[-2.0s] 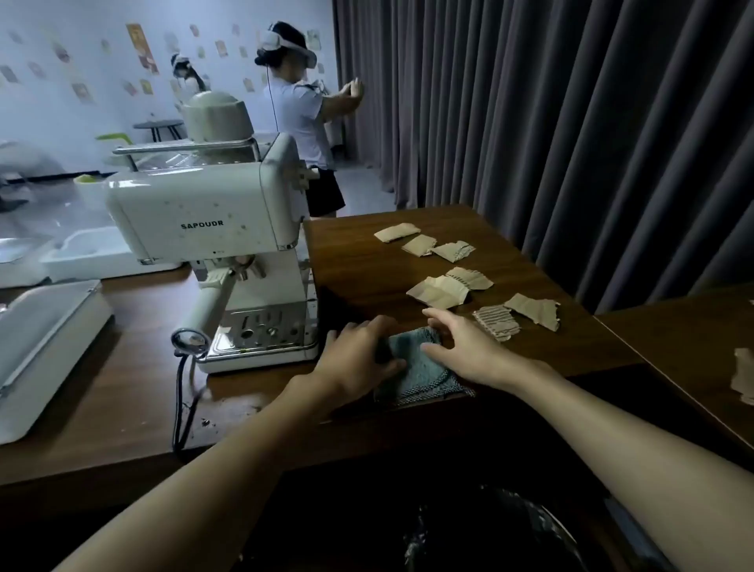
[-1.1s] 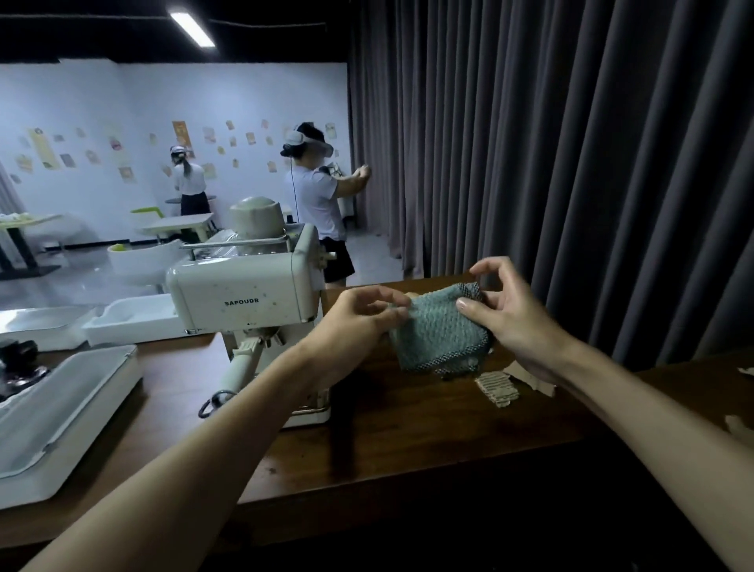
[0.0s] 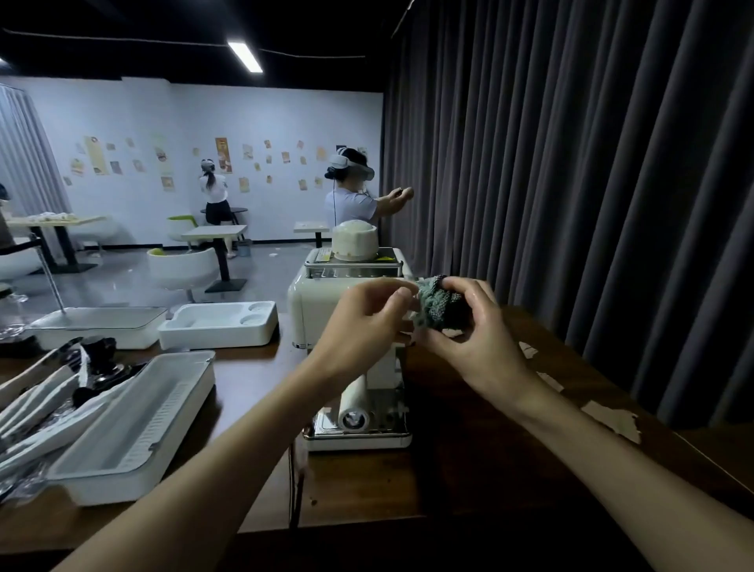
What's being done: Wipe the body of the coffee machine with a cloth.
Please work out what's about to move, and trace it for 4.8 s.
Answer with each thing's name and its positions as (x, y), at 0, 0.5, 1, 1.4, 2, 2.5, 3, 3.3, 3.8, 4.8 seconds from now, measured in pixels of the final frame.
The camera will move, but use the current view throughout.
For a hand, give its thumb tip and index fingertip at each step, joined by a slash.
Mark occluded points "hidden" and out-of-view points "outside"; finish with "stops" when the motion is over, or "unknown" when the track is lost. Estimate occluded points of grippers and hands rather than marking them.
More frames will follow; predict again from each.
green knitted cloth: (441, 304) (397, 306) (425, 308) (347, 313) (331, 305) (358, 320) (390, 311) (375, 317) (415, 332) (406, 332)
white coffee machine: (356, 344) (355, 341) (373, 345) stops
left hand: (406, 289)/(424, 292) (328, 332)/(342, 264) (327, 279)/(353, 260) (324, 275)/(351, 262) (319, 278)/(346, 263) (337, 294)/(344, 261) (336, 292)/(343, 255) (335, 287)/(344, 258) (328, 281)/(343, 258) (319, 271)/(343, 257)
right hand: (414, 328)/(433, 284) (396, 332)/(390, 295) (416, 316)/(418, 290) (352, 330)/(344, 301) (348, 317)/(330, 285) (366, 332)/(363, 308) (377, 317)/(391, 296) (368, 317)/(377, 309) (407, 334)/(412, 326) (403, 344)/(407, 329)

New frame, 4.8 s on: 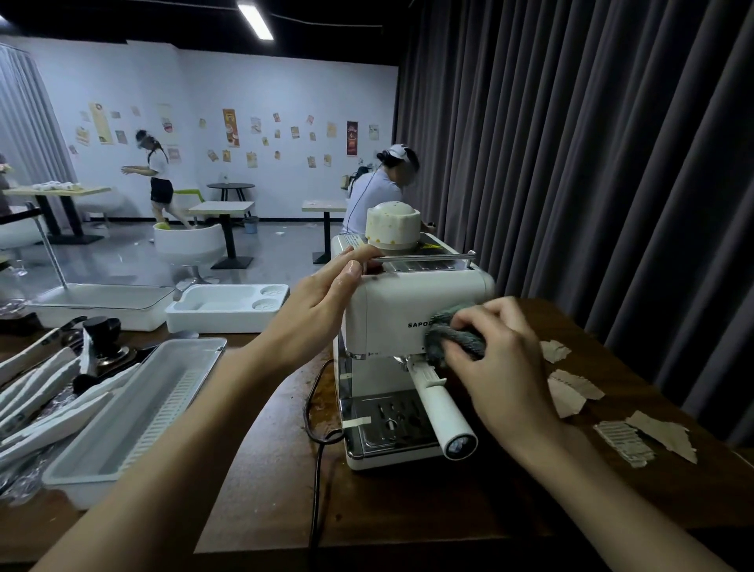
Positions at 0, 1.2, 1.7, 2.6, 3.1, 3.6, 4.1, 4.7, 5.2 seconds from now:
green knitted cloth: (452, 334) (472, 293) (403, 297) (431, 337) (462, 335) (509, 315) (502, 314) (506, 314) (447, 317)
white coffee machine: (406, 342) (404, 341) (405, 342) (406, 341) (407, 342) (408, 345) (405, 346) (439, 360) (445, 355)
left hand: (358, 260)/(384, 243) (370, 294)/(380, 248) (358, 269)/(384, 248) (373, 288)/(383, 246) (385, 292)/(388, 249) (401, 288)/(374, 265) (463, 296)/(432, 258) (466, 302)/(428, 269) (405, 288)/(392, 271)
right hand: (448, 347)/(453, 330) (472, 299)/(467, 272) (408, 322)/(398, 290) (425, 338)/(433, 329) (459, 342)/(463, 332) (498, 338)/(501, 300) (495, 340)/(488, 302) (508, 342)/(496, 305) (454, 348)/(445, 305)

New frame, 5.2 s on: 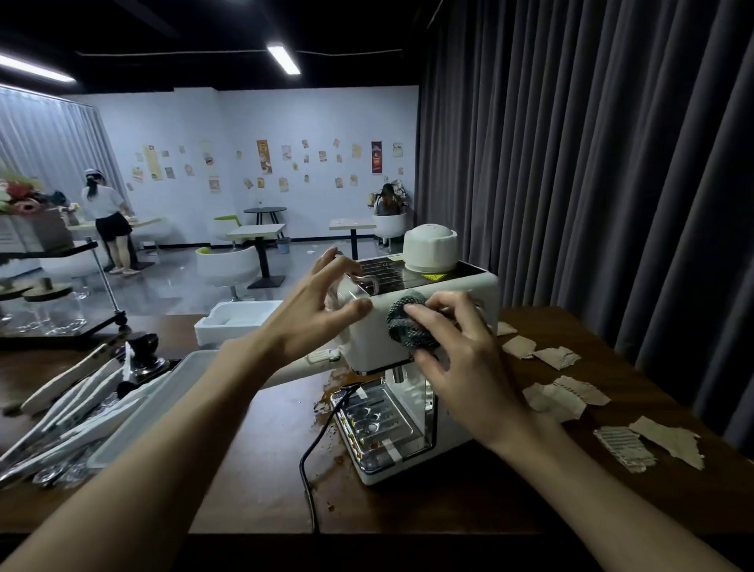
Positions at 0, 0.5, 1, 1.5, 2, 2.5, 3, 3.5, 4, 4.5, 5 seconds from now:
green knitted cloth: (413, 322) (363, 349) (368, 337) (357, 343) (375, 344) (428, 305) (435, 303) (483, 305) (487, 333) (423, 378) (338, 354)
white coffee machine: (412, 356) (418, 361) (418, 360) (418, 359) (414, 358) (414, 358) (409, 352) (408, 349) (409, 350) (404, 350) (397, 349)
left hand: (371, 297)/(367, 282) (360, 294)/(366, 277) (362, 294)/(367, 273) (354, 292)/(361, 276) (350, 290)/(358, 274) (377, 298)/(375, 295) (382, 307)/(364, 282) (380, 308)/(375, 289) (378, 306)/(375, 291) (368, 301)/(375, 289) (346, 283)/(374, 284)
right hand: (422, 350)/(410, 311) (369, 358)/(364, 346) (344, 362)/(368, 334) (363, 353)/(354, 337) (389, 362)/(379, 341) (432, 324)/(425, 297) (417, 319)/(430, 293) (481, 317)/(477, 294) (468, 341)/(481, 326) (407, 392)/(419, 374) (334, 361)/(327, 341)

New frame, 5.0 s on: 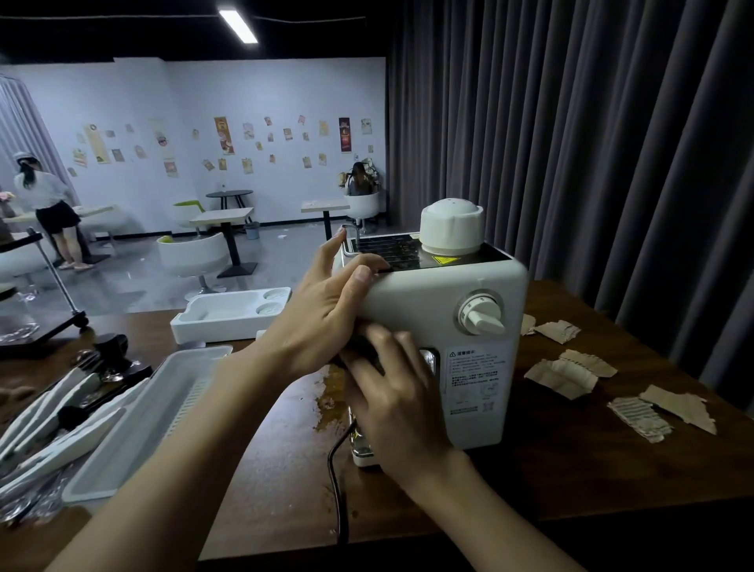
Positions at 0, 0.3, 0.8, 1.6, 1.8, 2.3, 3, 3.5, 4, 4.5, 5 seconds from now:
green knitted cloth: (357, 348) (438, 339) (460, 345) (502, 361) (460, 371) (472, 378) (451, 404) (474, 414) (495, 429) (451, 453) (362, 458)
left hand: (366, 266)/(394, 267) (371, 271)/(393, 268) (390, 284)/(391, 277) (426, 321)/(422, 268) (427, 318)/(421, 269) (426, 320)/(422, 266) (413, 332)/(399, 269) (405, 337)/(393, 267) (406, 342)/(394, 271) stops
right hand: (353, 356)/(344, 335) (438, 354)/(436, 329) (461, 363)/(461, 332) (491, 381)/(504, 351) (454, 391)/(463, 361) (465, 400)/(475, 371) (439, 421)/(448, 398) (461, 430)/(472, 408) (481, 435)/(497, 418) (442, 457)/(455, 445) (355, 480)/(358, 456)

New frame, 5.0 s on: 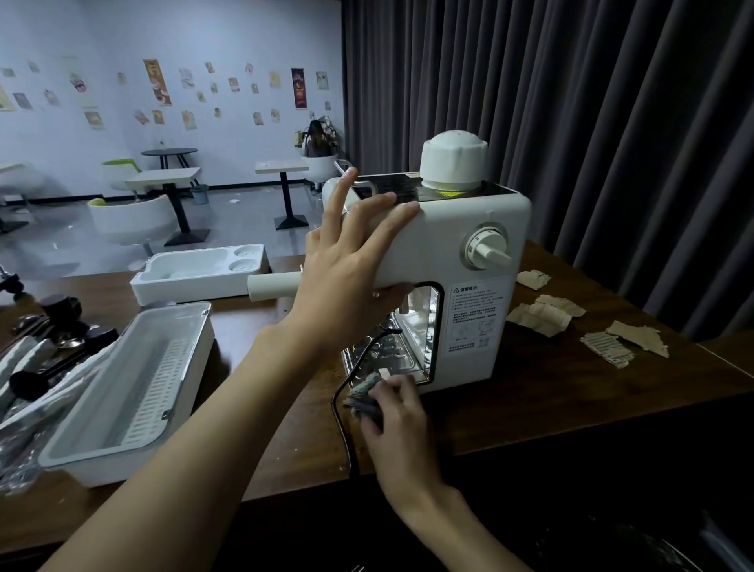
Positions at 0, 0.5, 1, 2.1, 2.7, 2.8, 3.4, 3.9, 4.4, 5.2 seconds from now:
green knitted cloth: (366, 399) (465, 386) (436, 398) (449, 383) (486, 351) (461, 361) (500, 333) (463, 305) (488, 296) (528, 248)
right hand: (361, 419)/(362, 397) (455, 399)/(461, 383) (425, 399)/(440, 380) (440, 391)/(450, 368) (478, 352)/(491, 337) (453, 361)/(466, 341) (499, 324)/(513, 306) (458, 306)/(471, 288) (478, 301)/(501, 280) (524, 269)/(521, 231)

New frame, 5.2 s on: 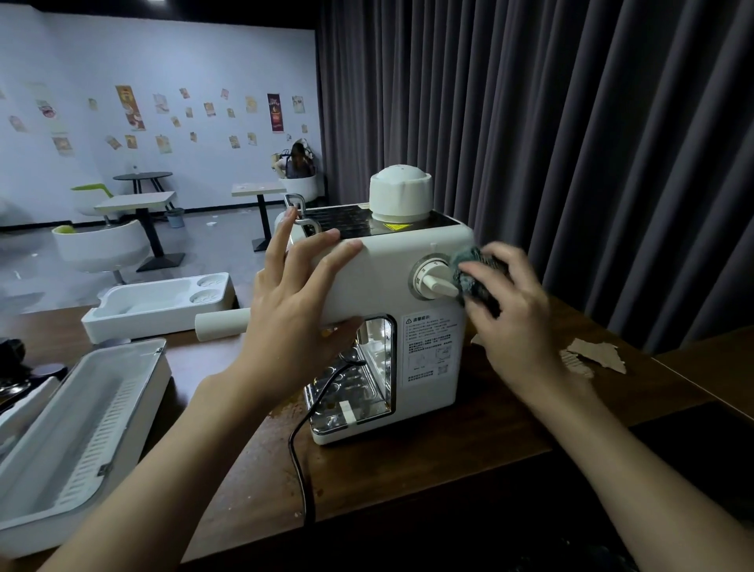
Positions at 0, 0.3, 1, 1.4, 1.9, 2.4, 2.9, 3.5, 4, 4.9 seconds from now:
green knitted cloth: (476, 277) (453, 327) (441, 275) (430, 258) (372, 263) (372, 266) (320, 277) (371, 294) (365, 296) (489, 272)
left hand: (361, 315)/(350, 243) (361, 317)/(349, 244) (355, 318)/(341, 240) (344, 326)/(326, 234) (332, 329)/(311, 216) (320, 331)/(303, 213) (288, 309)/(301, 214) (293, 316)/(300, 216) (292, 305)/(301, 214) (358, 221)/(317, 226)
right hand: (474, 297)/(468, 261) (440, 335)/(453, 309) (440, 275)/(442, 247) (435, 275)/(425, 234) (381, 291)/(368, 248) (352, 285)/(367, 253) (332, 298)/(318, 256) (363, 312)/(364, 270) (352, 296)/(363, 263) (476, 289)/(490, 237)

